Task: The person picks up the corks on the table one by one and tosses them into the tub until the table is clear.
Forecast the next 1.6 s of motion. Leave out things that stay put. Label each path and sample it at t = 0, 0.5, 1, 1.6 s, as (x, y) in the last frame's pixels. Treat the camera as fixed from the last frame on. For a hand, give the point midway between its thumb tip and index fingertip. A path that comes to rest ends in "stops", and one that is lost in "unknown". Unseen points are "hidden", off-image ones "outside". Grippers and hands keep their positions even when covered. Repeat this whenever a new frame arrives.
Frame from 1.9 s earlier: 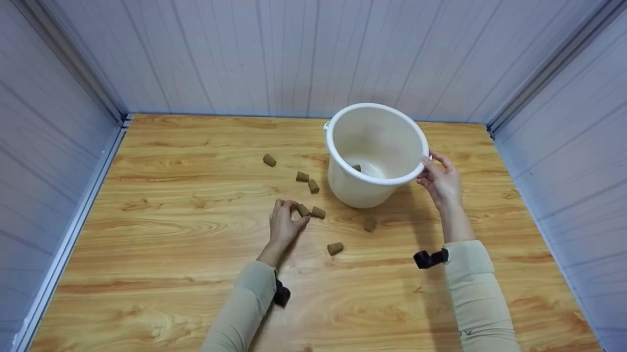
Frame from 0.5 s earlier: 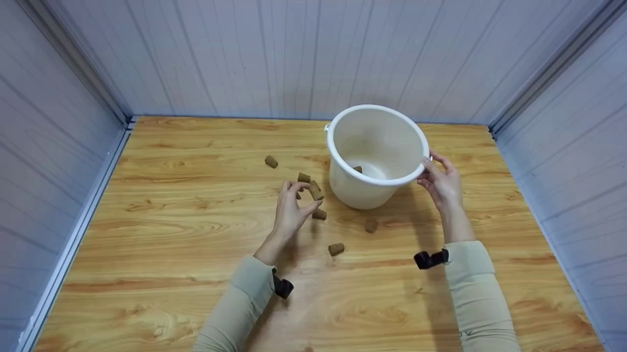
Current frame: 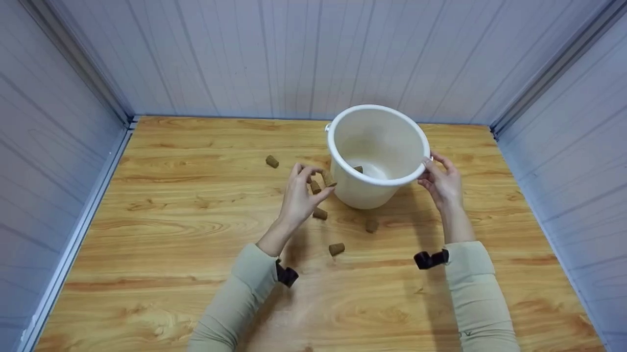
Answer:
brown cork: (329, 179) (351, 158) (372, 141) hidden
left hand: (327, 178) (350, 159) (369, 141) (370, 131)

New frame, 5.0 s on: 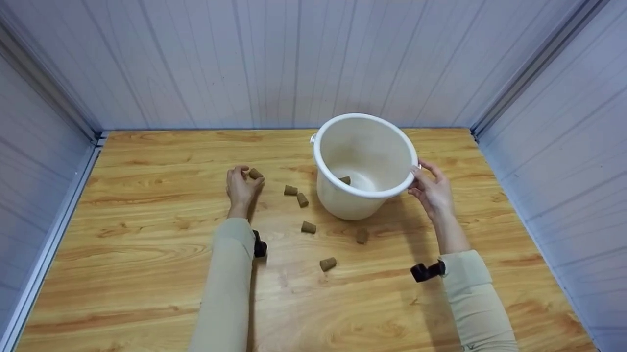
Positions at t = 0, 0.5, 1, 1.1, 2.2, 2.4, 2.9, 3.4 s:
brown cork: (256, 174) (256, 174) (254, 174) (254, 174) (259, 167) (263, 166) (278, 165) (300, 164)
left hand: (253, 171) (253, 173) (254, 173) (253, 173) (259, 168) (261, 167) (275, 165) (298, 163)

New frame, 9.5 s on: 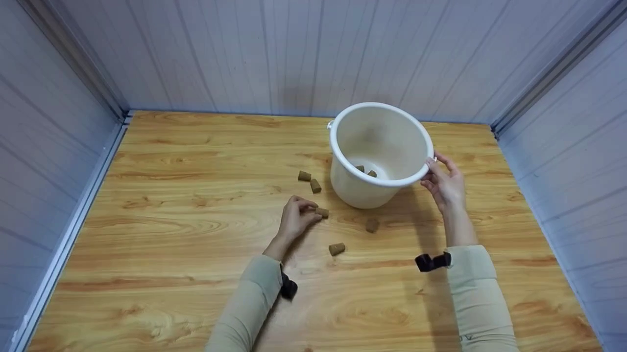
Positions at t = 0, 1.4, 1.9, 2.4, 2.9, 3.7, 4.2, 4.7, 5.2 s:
brown cork: (321, 212) (346, 191) (366, 163) (374, 143) hidden hidden hidden hidden hidden
left hand: (316, 208) (339, 190) (359, 163) (368, 143) (368, 130) (363, 132) (354, 147) (346, 175) (342, 201)

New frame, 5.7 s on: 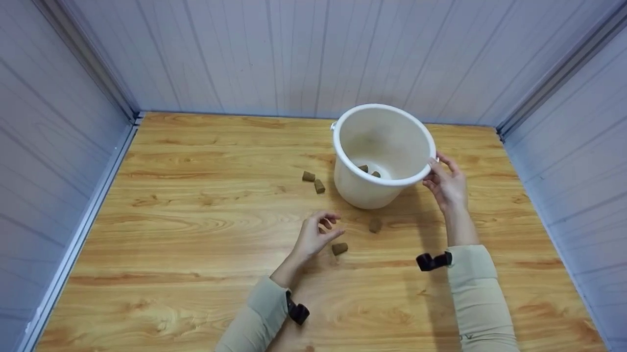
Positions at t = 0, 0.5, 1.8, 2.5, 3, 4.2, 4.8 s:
brown cork: (339, 248) (339, 248) (340, 248) (343, 247) (349, 240) (367, 198) (381, 168)
left hand: (339, 222) (337, 233) (335, 248) (337, 245) (344, 239) (361, 198) (375, 168)

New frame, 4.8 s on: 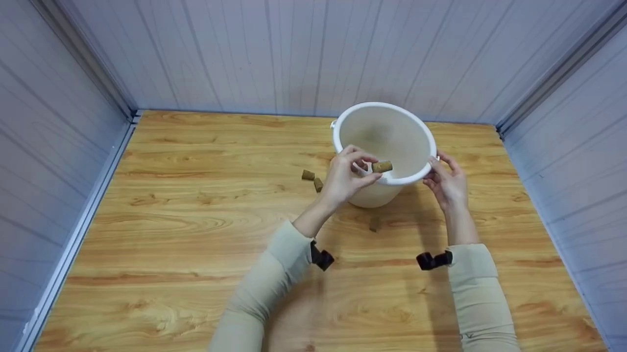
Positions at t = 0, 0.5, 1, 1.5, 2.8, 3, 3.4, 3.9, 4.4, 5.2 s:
brown cork: (382, 166) (390, 148) hidden hidden (360, 160) stops
left hand: (376, 167) (383, 148) (378, 139) (373, 135) (327, 142) (321, 146) (309, 155) (298, 166) (298, 169) (304, 170)

